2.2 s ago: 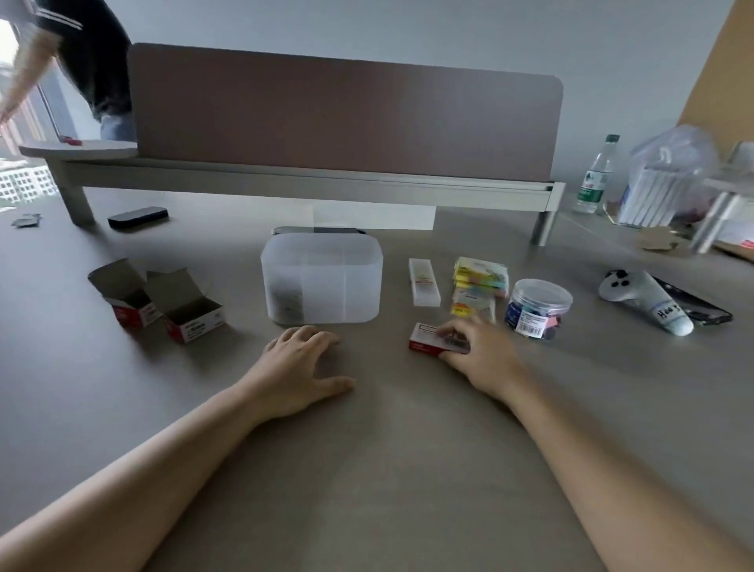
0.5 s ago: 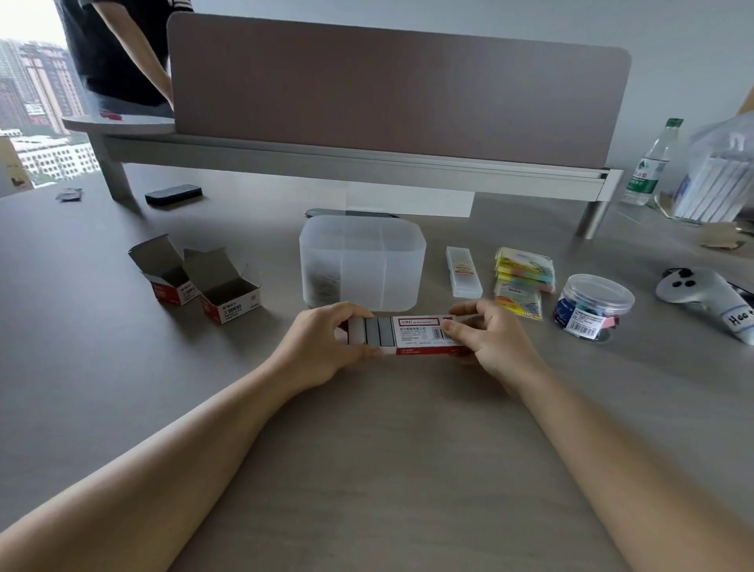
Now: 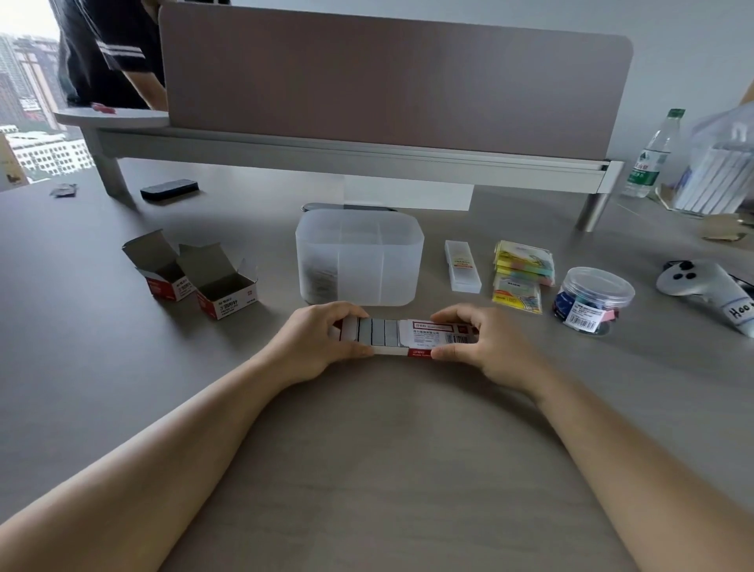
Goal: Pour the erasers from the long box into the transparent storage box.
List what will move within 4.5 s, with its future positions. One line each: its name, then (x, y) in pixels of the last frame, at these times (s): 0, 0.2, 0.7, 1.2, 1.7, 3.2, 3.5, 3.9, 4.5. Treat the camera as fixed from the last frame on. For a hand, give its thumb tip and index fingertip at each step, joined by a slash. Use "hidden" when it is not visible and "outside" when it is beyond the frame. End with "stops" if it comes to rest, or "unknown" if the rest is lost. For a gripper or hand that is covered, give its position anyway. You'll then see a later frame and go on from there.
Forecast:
red and white staple box sleeve: (434, 337) (451, 339) (444, 344) stops
cardboard inner tray of staple box: (372, 335) (358, 326) (362, 305) (350, 206) (354, 221) (354, 218) stops
bunch of metal staple strips: (377, 333) (360, 324) (364, 304) (350, 204) (354, 219) (353, 217) (358, 219) (356, 218) (356, 212)
left hand: (373, 347)/(373, 312) (354, 338)/(353, 303) (357, 324)/(360, 288) (340, 202)/(341, 180) (341, 220)/(350, 196) (350, 226)/(359, 190) (351, 229)/(361, 189) (352, 226)/(364, 184) (335, 193)/(354, 164)
right hand: (425, 344)/(424, 308) (436, 343)/(436, 309) (374, 293)/(382, 296) (370, 205)/(369, 199) (369, 228)/(372, 216) (377, 224)/(372, 216) (374, 238)/(370, 219) (379, 234)/(372, 220) (373, 231)/(368, 215)

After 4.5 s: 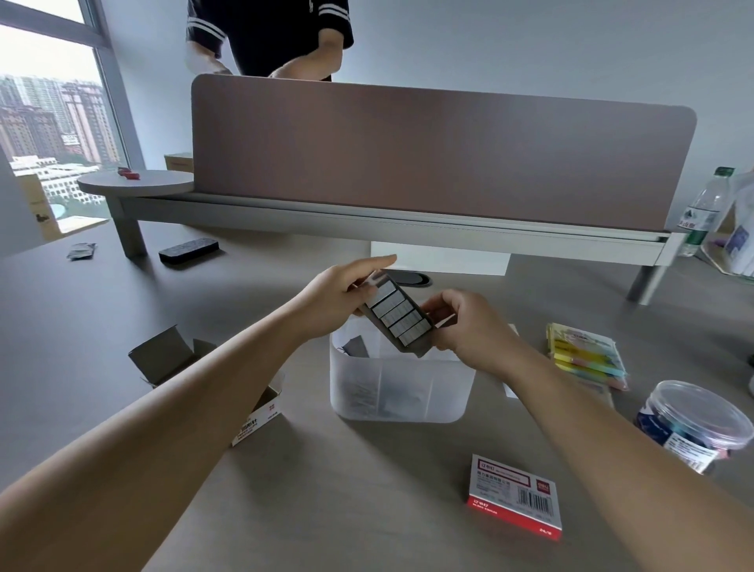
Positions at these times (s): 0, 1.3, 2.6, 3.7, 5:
cardboard inner tray of staple box: (399, 314) (397, 317) (314, 332) (283, 438) (283, 438)
bunch of metal staple strips: (399, 314) (392, 333) (401, 402) stops
left hand: (373, 285)/(395, 250) (374, 298)/(388, 287) (295, 299)/(286, 279) (307, 379)/(306, 335) (348, 377)/(351, 314)
right hand: (418, 333)/(412, 313) (431, 326)/(412, 318) (380, 314)/(380, 308) (356, 344)/(359, 340) (342, 340)/(343, 338)

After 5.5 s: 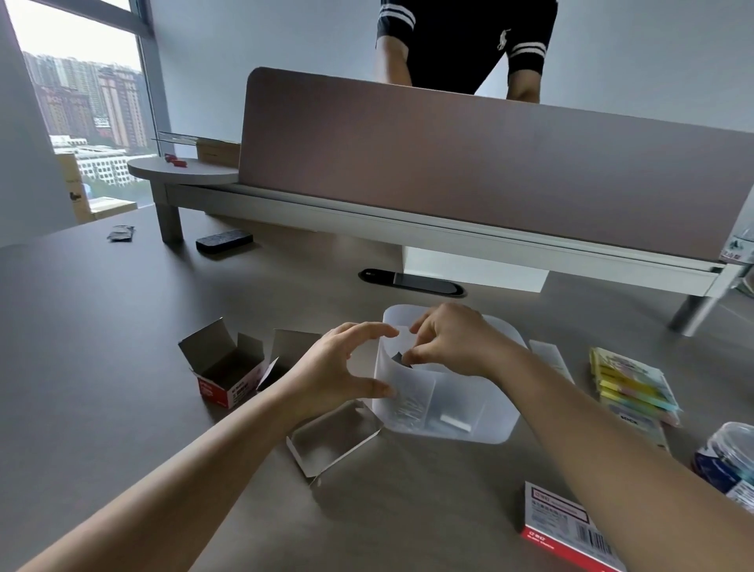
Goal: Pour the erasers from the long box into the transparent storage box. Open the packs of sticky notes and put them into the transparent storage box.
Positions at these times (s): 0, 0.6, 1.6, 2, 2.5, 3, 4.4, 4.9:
red and white staple box sleeve: (570, 527) (570, 527) (570, 527) (570, 527) (562, 523) (359, 454) (339, 447) (339, 447)
cardboard inner tray of staple box: (333, 439) (333, 439) (333, 439) (333, 439) (340, 451) (265, 425) (256, 449) (256, 449)
bunch of metal staple strips: (454, 419) hidden (449, 378) (450, 411) stops
transparent storage box: (449, 376) (450, 368) (441, 363) (444, 364) (453, 372) stops
small open red and white carton: (289, 360) (289, 360) (289, 360) (289, 360) (289, 360) (252, 368) (257, 383) (257, 383)
small clear packet with yellow header: (637, 426) (637, 426) (637, 426) (637, 426) (637, 426) (637, 426) (596, 498) (576, 493)
left hand: (395, 389)/(403, 329) (407, 421)/(398, 368) (398, 405)/(393, 357) (393, 383)/(391, 338) (366, 474)/(365, 412) (288, 450)/(276, 409) outside/(521, 473) (585, 524)/(585, 485)
right hand: (393, 355)/(406, 356) (400, 371)/(398, 360) (458, 351)/(452, 348) (470, 356)/(462, 339) (530, 526)/(523, 456) (361, 471)/(354, 435) (593, 540)/(593, 484) (657, 462)/(627, 469)

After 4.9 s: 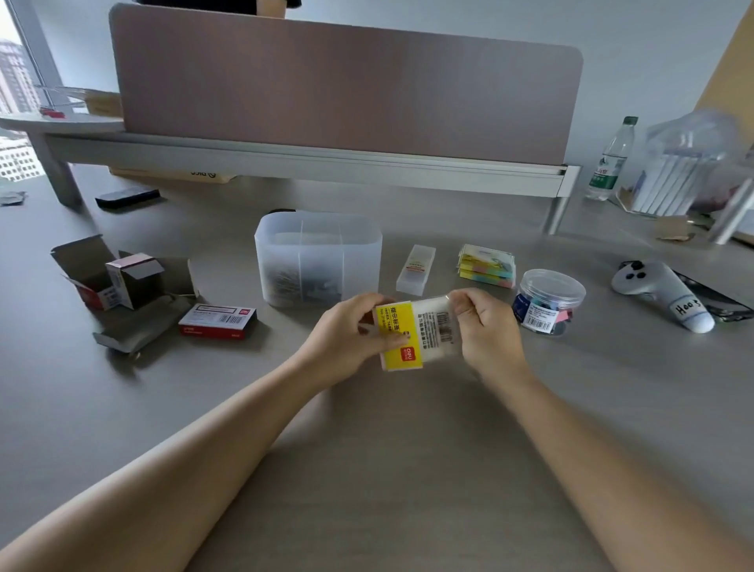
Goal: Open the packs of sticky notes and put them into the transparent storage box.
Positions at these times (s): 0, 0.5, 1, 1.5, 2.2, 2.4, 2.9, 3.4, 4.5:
small clear packet with yellow header: (416, 333) (393, 338) (396, 325) (386, 324) (372, 315) (374, 315) (371, 313) (352, 312) (283, 334)
multicolored sticky index tabs: hidden hidden hidden hidden hidden hidden hidden (389, 313) (364, 280)
left hand: (405, 339)/(405, 314) (381, 316)/(386, 302) (377, 313)/(379, 307) (380, 311)/(368, 301) (354, 301)/(356, 284) (354, 301)/(358, 284) (356, 302)/(358, 291) (334, 300)/(330, 297) (272, 311)/(262, 282)
right hand: (451, 287)/(436, 299) (419, 315)/(411, 306) (438, 294)/(437, 300) (409, 310)/(431, 309) (428, 313)/(434, 310) (427, 312)/(435, 314) (402, 309)/(401, 307) (382, 313)/(376, 308) (388, 266)/(382, 261)

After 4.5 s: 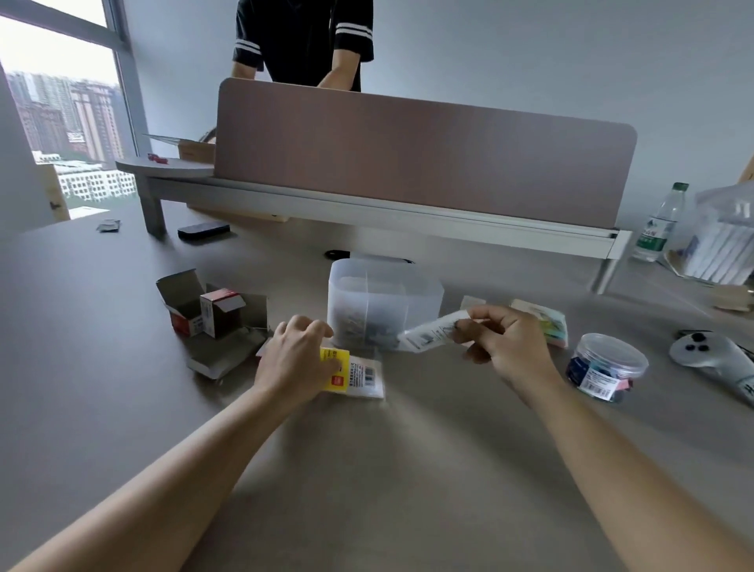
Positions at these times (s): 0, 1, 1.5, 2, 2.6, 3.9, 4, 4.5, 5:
small clear packet with yellow header: (349, 374) (356, 380) (356, 380) (374, 382) (412, 383) (436, 380) (420, 378) (326, 393) (326, 393)
multicolored sticky index tabs: (434, 333) (426, 255) (418, 282) stops
larger sticky note packet with yellow header: (542, 318) (542, 318) (542, 318) (542, 318) (542, 318) (528, 324) (524, 325) (439, 360) (392, 375)
left hand: (339, 351)/(330, 322) (375, 331)/(369, 288) (369, 329)/(375, 275) (411, 399)/(408, 350) (450, 375)/(436, 338) (463, 400)/(465, 366) (450, 396)/(444, 364) (434, 363)/(422, 343) (386, 348)/(390, 330)
right hand: (454, 320)/(450, 316) (435, 241)/(432, 226) (420, 263)/(418, 260) (458, 340)/(457, 314) (546, 351)/(553, 323) (529, 331)/(521, 317) (531, 326)/(524, 316) (468, 334)/(454, 332) (411, 334)/(401, 333)

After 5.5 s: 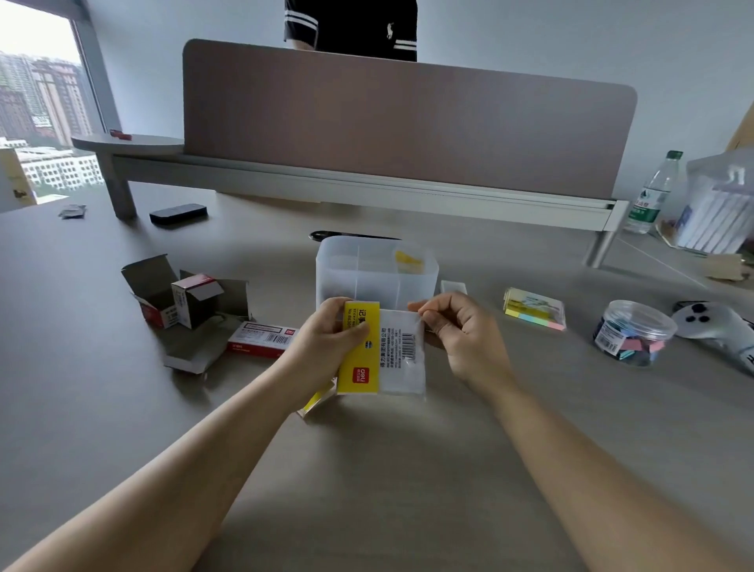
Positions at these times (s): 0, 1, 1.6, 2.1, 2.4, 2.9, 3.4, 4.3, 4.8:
larger sticky note packet with yellow header: (382, 349) (375, 342) (366, 343) (378, 344) (376, 343) (371, 334) (338, 286) (303, 244) (307, 247)
pale sticky note pad: hidden hidden hidden hidden hidden (415, 321) (393, 268) (379, 248) (367, 252)
left hand: (367, 318)/(368, 302) (358, 314)/(362, 297) (348, 321)/(350, 291) (358, 329)/(367, 314) (358, 322)/(362, 307) (347, 308)/(351, 301) (317, 264)/(318, 258) (286, 227)/(285, 221) (289, 229)/(288, 223)
right hand: (421, 311)/(417, 316) (418, 323)/(434, 315) (420, 326)/(408, 325) (405, 315)/(405, 318) (403, 316)/(398, 321) (409, 311)/(409, 318) (398, 259)/(397, 268) (383, 226)/(387, 230) (367, 205)/(371, 201)

